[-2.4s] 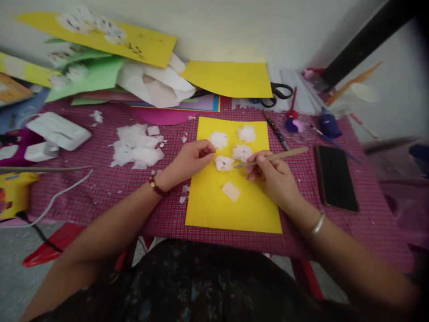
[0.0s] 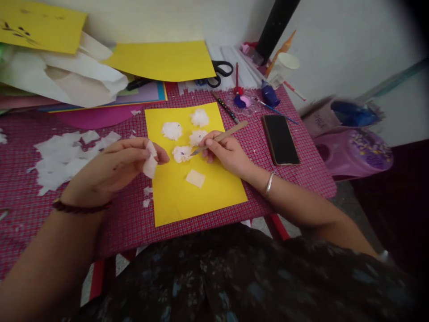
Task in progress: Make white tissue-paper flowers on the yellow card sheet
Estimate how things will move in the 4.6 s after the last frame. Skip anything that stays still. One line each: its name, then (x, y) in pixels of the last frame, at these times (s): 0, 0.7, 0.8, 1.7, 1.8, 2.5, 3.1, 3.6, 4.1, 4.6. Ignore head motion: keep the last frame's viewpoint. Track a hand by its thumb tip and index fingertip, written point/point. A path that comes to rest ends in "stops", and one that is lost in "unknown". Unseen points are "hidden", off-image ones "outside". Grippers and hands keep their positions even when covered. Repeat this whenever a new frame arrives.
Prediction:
metal tweezers: (220, 138) (210, 150) (211, 150) (217, 136) (218, 135) (220, 131) (215, 139) (213, 146) (209, 150) (200, 180)
small white tissue square: (151, 150) (164, 165) (165, 165) (165, 161) (165, 161) (165, 160) (183, 160) (183, 160) (184, 157) (185, 152)
small white tissue square: (149, 166) (154, 171) (154, 171) (164, 176) stops
left hand: (156, 155)/(153, 160) (169, 160)/(170, 162) (169, 160)/(170, 161) unknown
right hand: (200, 135)/(200, 148) (193, 153)/(187, 157) (194, 152)/(188, 156) (201, 132)/(200, 143) (202, 129)/(202, 142) (206, 124)/(205, 138) (198, 137)/(199, 147) (195, 148)/(194, 156) (192, 153)/(190, 160) (193, 175)/(192, 179)

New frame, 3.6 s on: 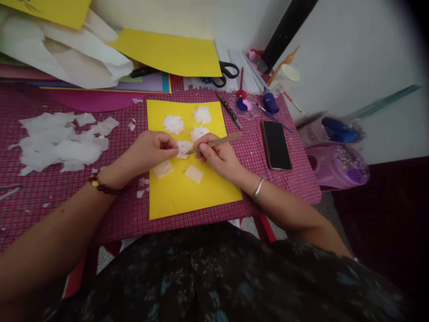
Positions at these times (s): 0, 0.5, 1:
metal tweezers: (214, 143) (209, 146) (197, 176)
left hand: (177, 151)/(174, 154) (179, 151)/(176, 153) (180, 151)/(178, 144)
right hand: (197, 142)/(194, 151) (192, 148)/(189, 154) (191, 170)/(189, 174)

